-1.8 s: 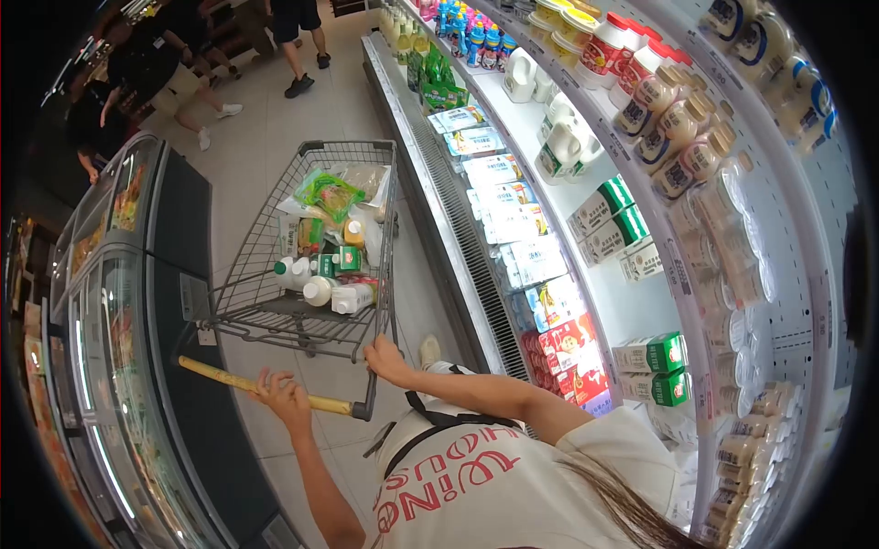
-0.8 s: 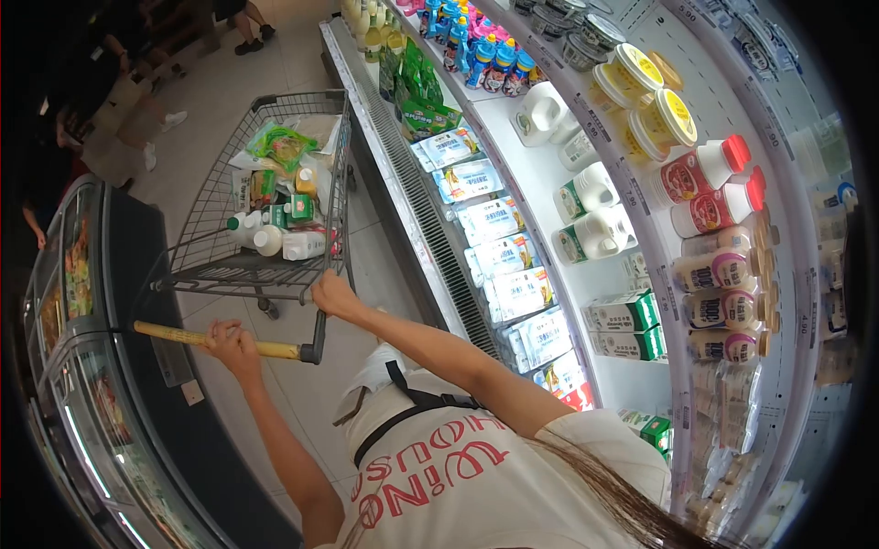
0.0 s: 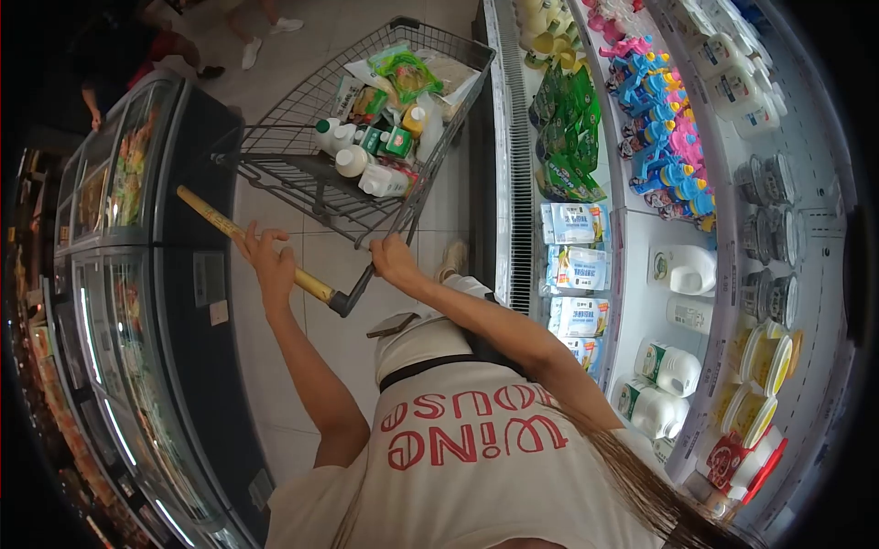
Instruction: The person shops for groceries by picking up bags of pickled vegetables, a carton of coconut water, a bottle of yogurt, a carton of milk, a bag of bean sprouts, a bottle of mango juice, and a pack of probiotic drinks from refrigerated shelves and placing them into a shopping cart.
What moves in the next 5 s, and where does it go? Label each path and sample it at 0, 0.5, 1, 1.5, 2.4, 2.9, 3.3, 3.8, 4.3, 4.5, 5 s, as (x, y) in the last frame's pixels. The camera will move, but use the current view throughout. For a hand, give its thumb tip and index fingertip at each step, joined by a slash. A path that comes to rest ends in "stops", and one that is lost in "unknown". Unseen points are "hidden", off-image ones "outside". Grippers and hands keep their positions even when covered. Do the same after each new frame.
wire shopping cart with yellow handle: (350, 148) (357, 116) (357, 100) (364, 104) (380, 98) (356, 111) stops
white yogurt jug with green cap: (327, 133) (327, 133) (327, 133) (322, 129) (325, 123) (325, 123) (314, 110) (317, 98) (433, 56) (503, 68) (608, 173)
left hand: (283, 254)/(282, 238) (261, 211)/(255, 196) (383, 109)/(376, 105) (326, 108)/(317, 104) (326, 111)/(314, 104) (321, 111)/(314, 103) (306, 94)/(305, 84) (307, 72)/(307, 58) (390, 43)/(392, 37) (462, 61)/(465, 55) (588, 152)/(586, 161)
right hand: (370, 252)/(376, 256) (370, 191)/(373, 208) (379, 162)/(393, 180) (392, 156)/(394, 159) (398, 156)/(399, 150) (396, 151)/(401, 143) (407, 135)/(414, 123) (328, 80)/(324, 69) (458, 16)/(452, 28) (541, 33)/(531, 43) (672, 184)/(654, 185)

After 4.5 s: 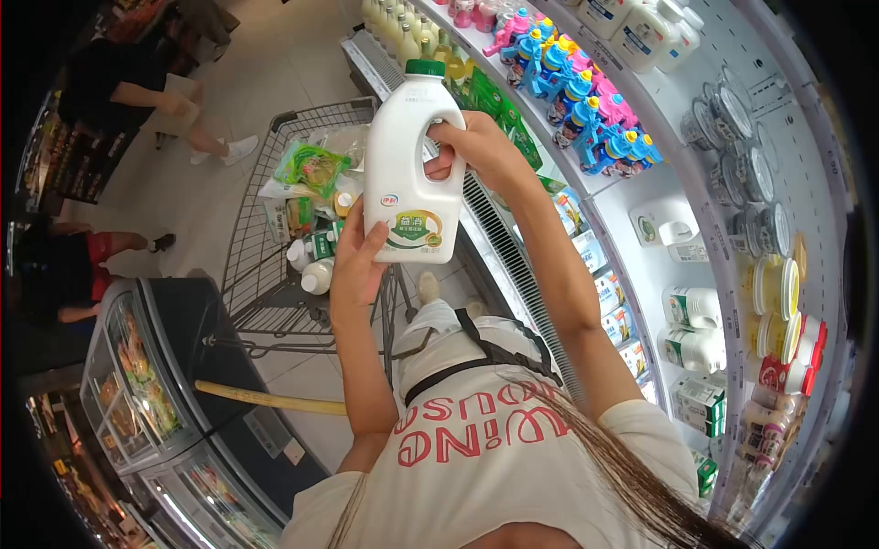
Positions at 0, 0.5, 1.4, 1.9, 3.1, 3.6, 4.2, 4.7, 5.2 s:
white yogurt jug with green cap: (415, 167) (576, 222) (657, 242) (654, 231) stops
white jug with white cap and green label: (299, 254) (299, 254) hidden hidden (299, 255) (298, 255) (289, 257) (243, 231) (304, 133)
left hand: (382, 221)/(377, 193) (542, 247)/(541, 233) (629, 255)/(652, 227) (630, 237)/(643, 213) (307, 267)/(292, 261) (310, 261)/(291, 255) (302, 266)/(284, 254) (248, 242)/(235, 219) (275, 193)/(291, 166)
right hand: (433, 131)/(429, 145) (628, 208)/(611, 211) (675, 264)/(680, 264) (673, 248)/(677, 252) (369, 294)/(360, 289) (317, 258)/(309, 252) (301, 246)/(289, 246) (254, 224)/(254, 212) (322, 84)/(332, 95)

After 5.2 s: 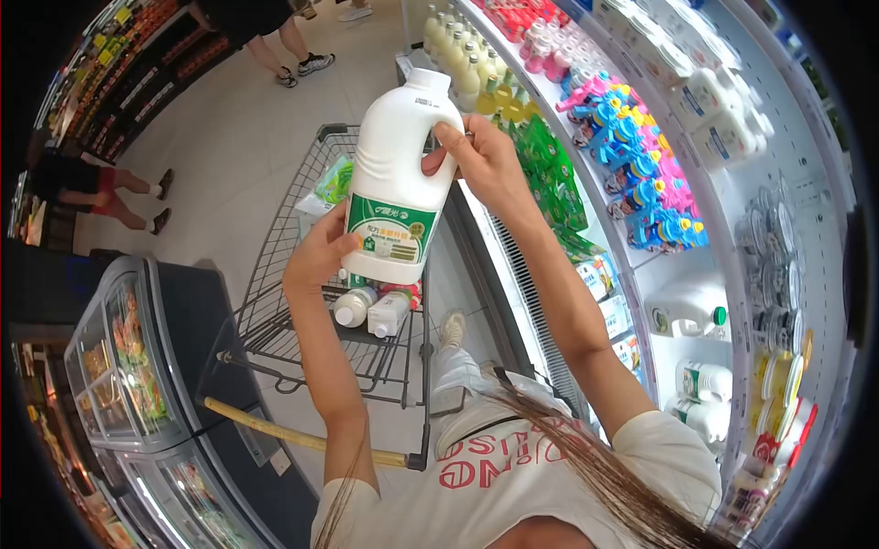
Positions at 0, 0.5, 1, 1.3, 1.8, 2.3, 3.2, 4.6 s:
white jug with white cap and green label: (401, 178) (647, 320) (657, 394) (658, 400) (692, 381) (689, 382) (691, 393) hidden
left hand: (353, 239)/(365, 203) (624, 360)/(626, 342) (642, 435)/(643, 401) (634, 426)/(654, 398) (671, 395)/(690, 376) (671, 392)/(686, 372) (676, 406)/(693, 383) (350, 273)/(336, 262)
right hand: (439, 129)/(441, 142) (718, 304)/(701, 307) (701, 401)/(691, 397) (684, 426)/(688, 424) (709, 415)/(711, 414) (707, 411)/(709, 411) (686, 423)/(693, 422) (362, 268)/(353, 260)

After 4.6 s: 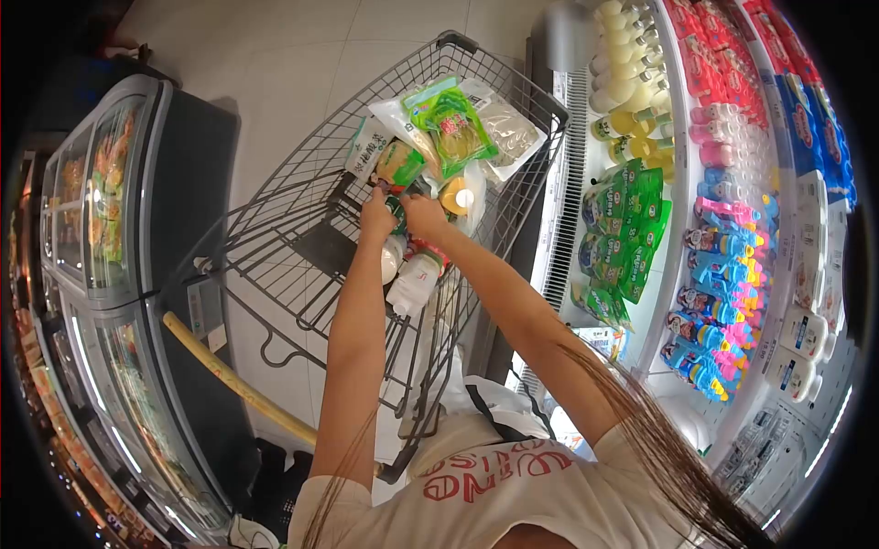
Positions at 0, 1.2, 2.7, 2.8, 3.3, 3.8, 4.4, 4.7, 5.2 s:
milk beverage carton with orange cartoon: (393, 210) (357, 218) (626, 422) (629, 456) (594, 537) outside outside outside outside
left hand: (395, 218)/(385, 195) (344, 222)/(341, 218) (602, 423)/(618, 364) (624, 467)/(641, 415) (598, 528)/(613, 500) outside/(582, 535) outside/(574, 546) outside outside
right hand: (413, 221)/(406, 206) (386, 177)/(399, 171) (640, 416)/(621, 385) (639, 434)/(628, 412) outside/(593, 521) outside/(565, 537) outside outside outside

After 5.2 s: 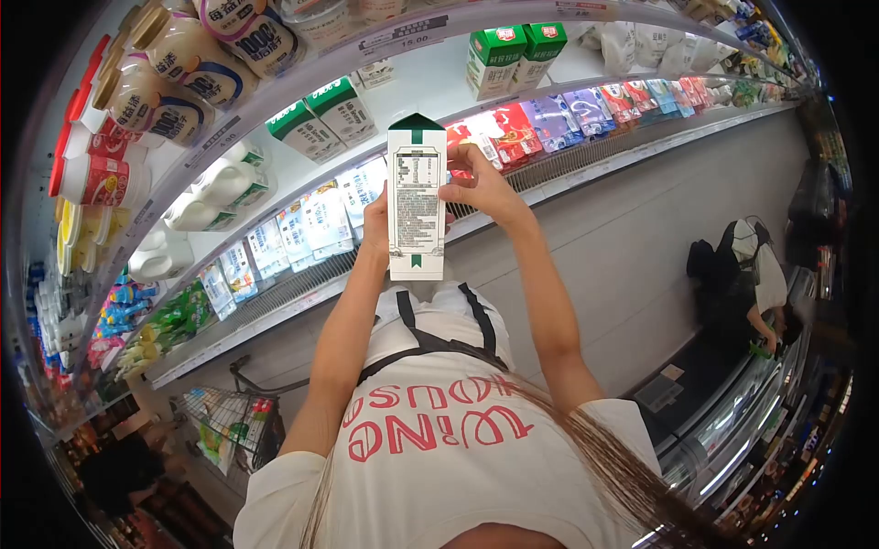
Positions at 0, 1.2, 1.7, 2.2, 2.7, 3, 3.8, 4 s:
wire shopping cart with yellow handle: (233, 428) (233, 428) (233, 428) (233, 428) (233, 428) (247, 457) (282, 470) (288, 470)
milk beverage carton with orange cartoon: (416, 199) (386, 92) (384, 92) (377, 89) stops
left hand: (387, 183)/(433, 181) (315, 152)/(295, 136) (315, 153)/(303, 135) (325, 332)/(318, 323) (263, 491)/(256, 498) (267, 488)/(268, 491) (319, 505)/(317, 506) (292, 500)/(290, 501)
right hand: (440, 192)/(443, 155) (373, 112)/(395, 71) (380, 110)/(395, 71) (325, 255)/(321, 240) (260, 473)/(242, 476) (268, 469)/(254, 477) (332, 477)/(321, 482) (345, 481)/(336, 483)

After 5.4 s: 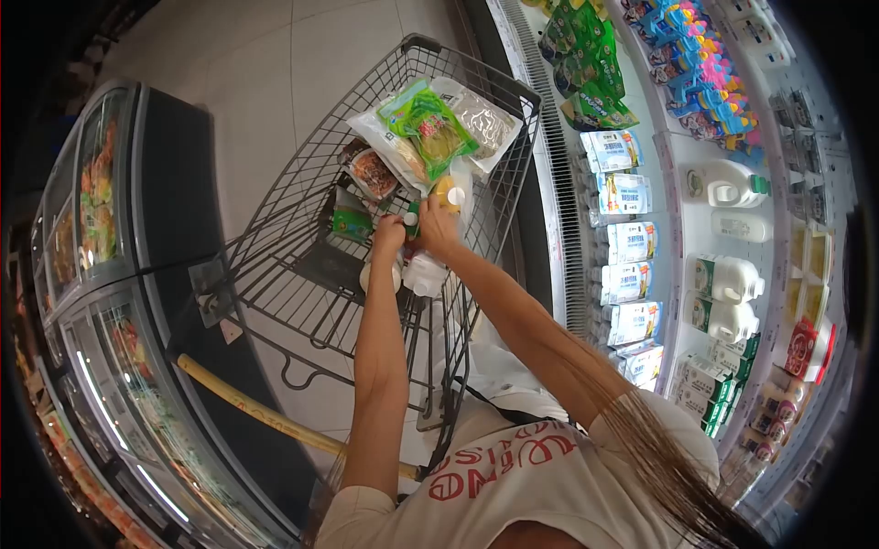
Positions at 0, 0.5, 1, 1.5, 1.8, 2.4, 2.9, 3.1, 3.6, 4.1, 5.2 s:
green and white fresh milk carton: (413, 220) (444, 203) (622, 278) (635, 352) (641, 360) (623, 433) (660, 438) (670, 414) (673, 393) (673, 404) (671, 430)
left hand: (401, 221)/(402, 215) (423, 193)/(432, 194) (649, 421)/(666, 353) (673, 461)/(666, 432) (674, 455)/(667, 432) (651, 471)/(640, 470) (664, 469)/(663, 455) (678, 461)/(680, 449) (670, 448)/(685, 433) (670, 448)/(689, 431) (662, 453)/(681, 436)
right hand: (412, 242)/(426, 206) (471, 238)/(506, 213) (762, 405)/(744, 374) (704, 448)/(704, 422) (694, 462)/(700, 439) (660, 503)/(667, 485) (669, 481)/(673, 488) (679, 470)/(681, 480) (683, 454)/(695, 450) (681, 460)/(689, 461) (652, 471)/(657, 475)

